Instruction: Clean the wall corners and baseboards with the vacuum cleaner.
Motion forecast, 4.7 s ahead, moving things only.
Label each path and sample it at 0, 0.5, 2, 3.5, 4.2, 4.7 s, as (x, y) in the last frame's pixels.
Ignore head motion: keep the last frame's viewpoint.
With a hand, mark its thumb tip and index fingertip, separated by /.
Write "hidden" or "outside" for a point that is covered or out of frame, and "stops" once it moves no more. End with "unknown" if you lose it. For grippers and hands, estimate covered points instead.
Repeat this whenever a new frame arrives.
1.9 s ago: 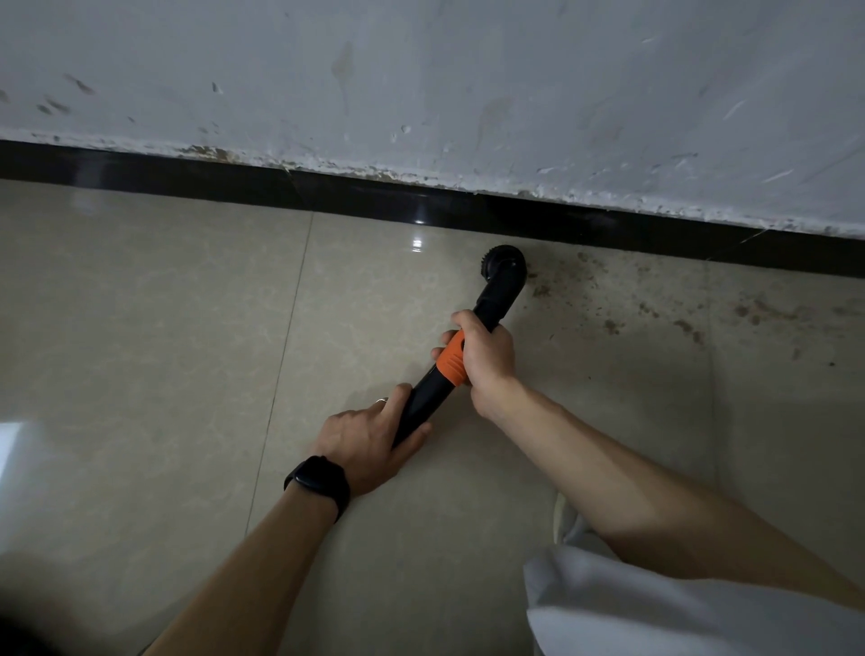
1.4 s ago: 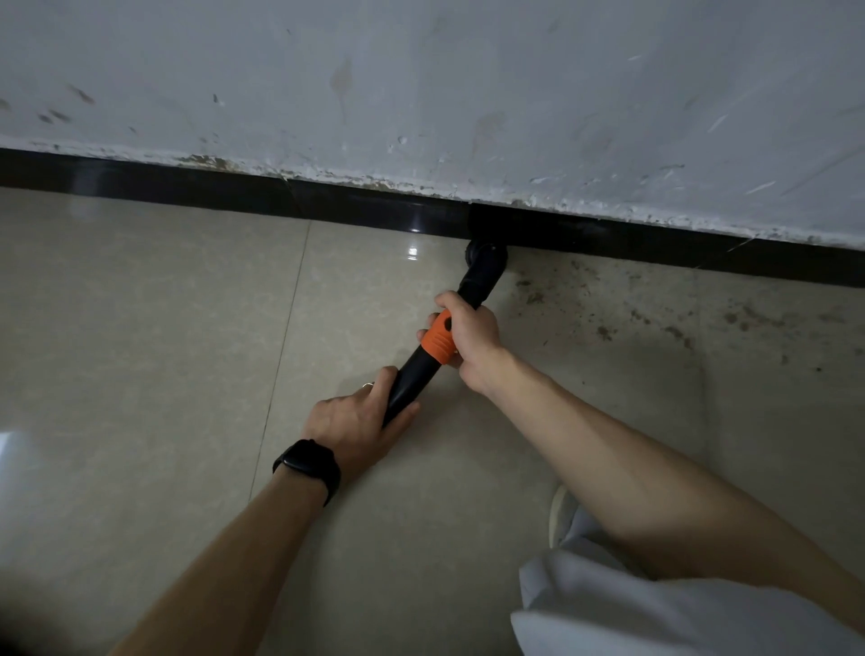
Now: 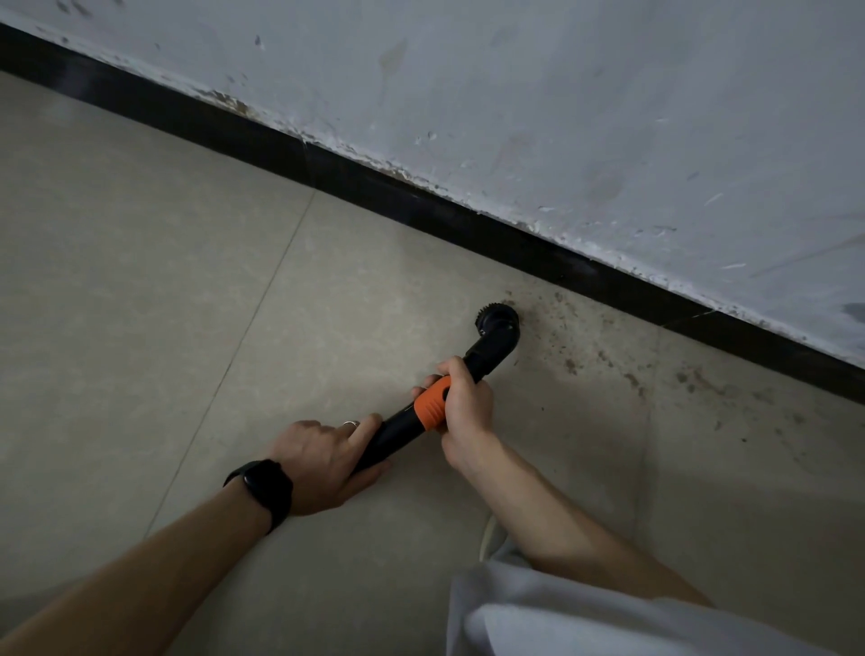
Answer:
black vacuum hose wand with orange collar and brush nozzle: (435, 400) (445, 386) hidden hidden hidden hidden
left hand: (385, 460)/(369, 428) (396, 444)/(378, 414) unknown

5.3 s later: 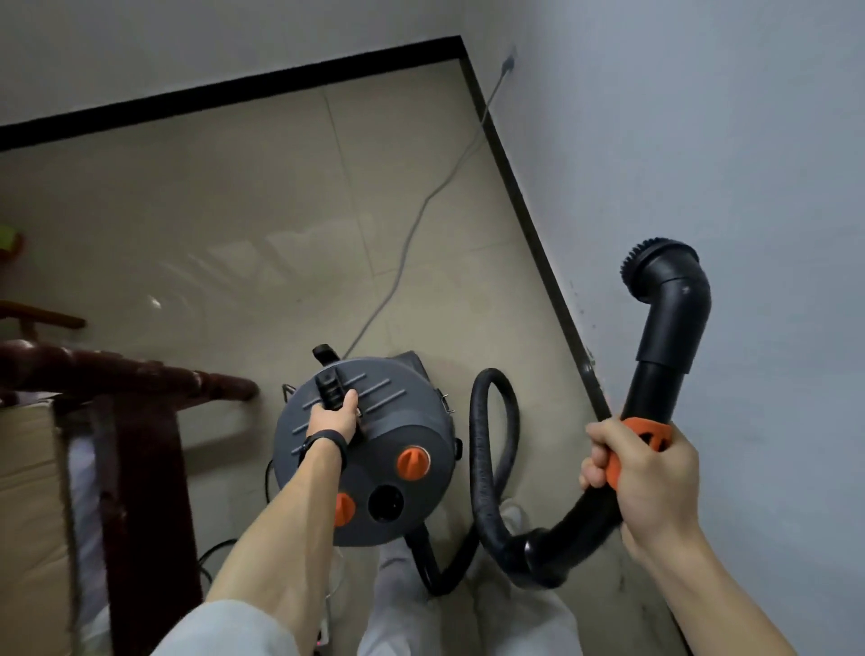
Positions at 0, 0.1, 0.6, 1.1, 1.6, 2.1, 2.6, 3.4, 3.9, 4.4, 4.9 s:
black vacuum hose wand with orange collar and brush nozzle: (645, 434) (594, 458) outside hidden outside outside outside (566, 603) (560, 610) (569, 588) (575, 571)
gray canister vacuum cleaner: (365, 448) (346, 452) (332, 413) stops
left hand: (353, 389)/(334, 407) (328, 399)/(310, 414) (484, 610)/(531, 533) outside outside outside outside outside (524, 648)/(531, 655) (541, 628)/(535, 621) (546, 589)/(538, 584)
right hand: (585, 430)/(609, 441) (539, 451)/(554, 464) outside unknown

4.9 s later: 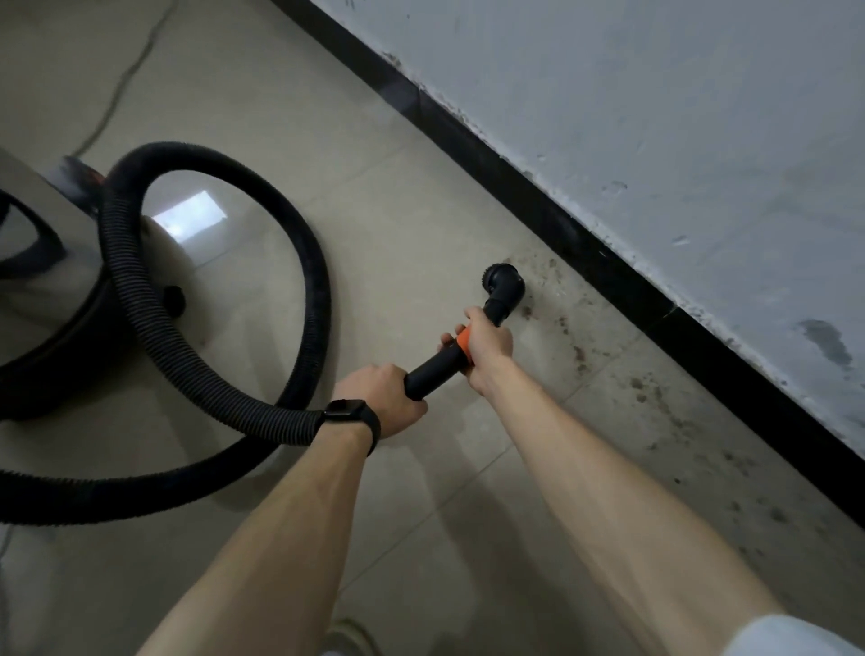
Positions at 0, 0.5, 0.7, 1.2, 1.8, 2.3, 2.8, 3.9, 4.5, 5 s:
black vacuum hose wand with orange collar and brush nozzle: (465, 342) (508, 300) (519, 293) (516, 291) (478, 238) (464, 234) (464, 346) (507, 347) (530, 325) (520, 304)
left hand: (420, 397)/(402, 394) (454, 368)/(440, 370) (466, 363)/(450, 366) (475, 365)/(460, 369) (465, 318)/(456, 323) (443, 314)/(433, 319) (421, 419)/(403, 417) (436, 422)/(426, 418) (467, 386)/(451, 379) (470, 369)/(455, 363)
right hand: (459, 314)/(462, 323) (472, 301)/(476, 309) (483, 295)/(488, 301) (484, 286)/(487, 300) (456, 241)/(457, 255) (438, 236)/(445, 251) (447, 325)/(451, 335) (484, 339)/(486, 346) (510, 316)/(511, 323) (508, 293)/(513, 310)

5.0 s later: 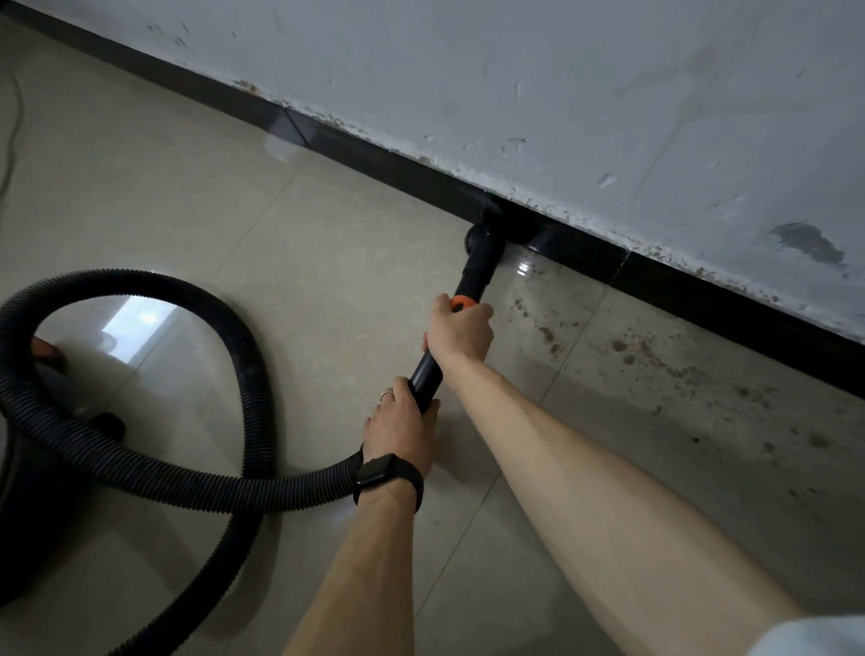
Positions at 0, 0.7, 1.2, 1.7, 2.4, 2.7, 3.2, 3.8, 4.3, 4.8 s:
black vacuum hose wand with orange collar and brush nozzle: (462, 306) (451, 330) (416, 438) (455, 425) (468, 391) (489, 375) (513, 351) (468, 307) (460, 386) (461, 508)
left hand: (432, 396)/(413, 397) (418, 437)/(397, 433) (349, 532)/(323, 530) (387, 520)/(361, 516) (408, 486)/(382, 476) (430, 467)/(406, 456) (454, 436)/(432, 424) (445, 410)/(425, 403) (407, 493)/(387, 483) (369, 591)/(362, 562)
right hand: (446, 298)/(460, 312) (432, 321)/(448, 338) (396, 432)/(407, 438) (431, 417)/(442, 421) (434, 385)/(443, 387) (453, 371)/(460, 370) (481, 346)/(488, 347) (451, 299)/(466, 310) (433, 378)/(445, 383) (432, 492)/(445, 492)

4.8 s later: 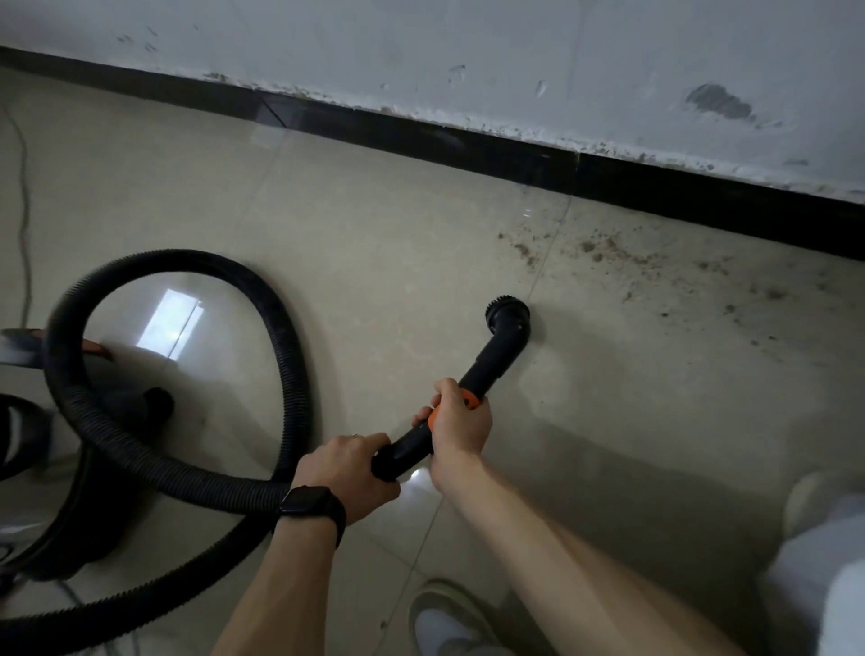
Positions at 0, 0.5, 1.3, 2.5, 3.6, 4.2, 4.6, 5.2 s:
black vacuum hose wand with orange collar and brush nozzle: (461, 400) (473, 350) (488, 291) (470, 257) (479, 357) (482, 334) (495, 312) (524, 278)
left hand: (392, 473)/(385, 455) (420, 433)/(408, 419) (440, 369)/(425, 346) (443, 345)/(425, 338) (433, 433)/(415, 410) (446, 406)/(427, 381) (455, 384)/(436, 358) (480, 349)/(462, 322)
right hand: (435, 392)/(446, 391) (447, 346)/(456, 346) (467, 288)/(474, 292) (447, 250)/(462, 259) (457, 352)/(471, 347) (464, 320)/(477, 322) (476, 296)/(487, 305) (509, 259)/(512, 274)

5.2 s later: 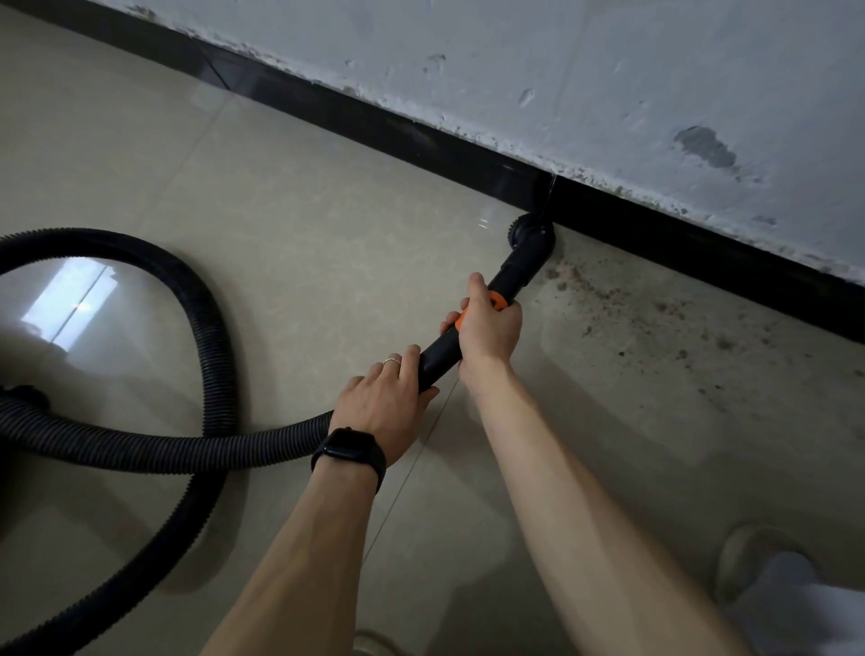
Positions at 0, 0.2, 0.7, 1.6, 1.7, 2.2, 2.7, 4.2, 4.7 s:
black vacuum hose wand with orange collar and brush nozzle: (487, 303) (485, 290) (444, 297) (450, 513) (423, 517) (402, 573) (285, 614) (428, 431) (497, 387)
left hand: (433, 377)/(415, 344) (435, 370)/(415, 343) (406, 395)/(384, 371) (389, 574)/(373, 530) (364, 582)/(343, 542) (312, 651)/(308, 598) outside (370, 514)/(363, 483) (444, 450)/(432, 425)
right hand: (473, 280)/(473, 296) (470, 270)/(473, 288) (431, 274)/(445, 300) (481, 455)/(487, 465) (454, 458)/(462, 468) (435, 515)/(442, 527) (316, 542)/(329, 567) (453, 372)/(456, 389) (514, 334)/(511, 348)

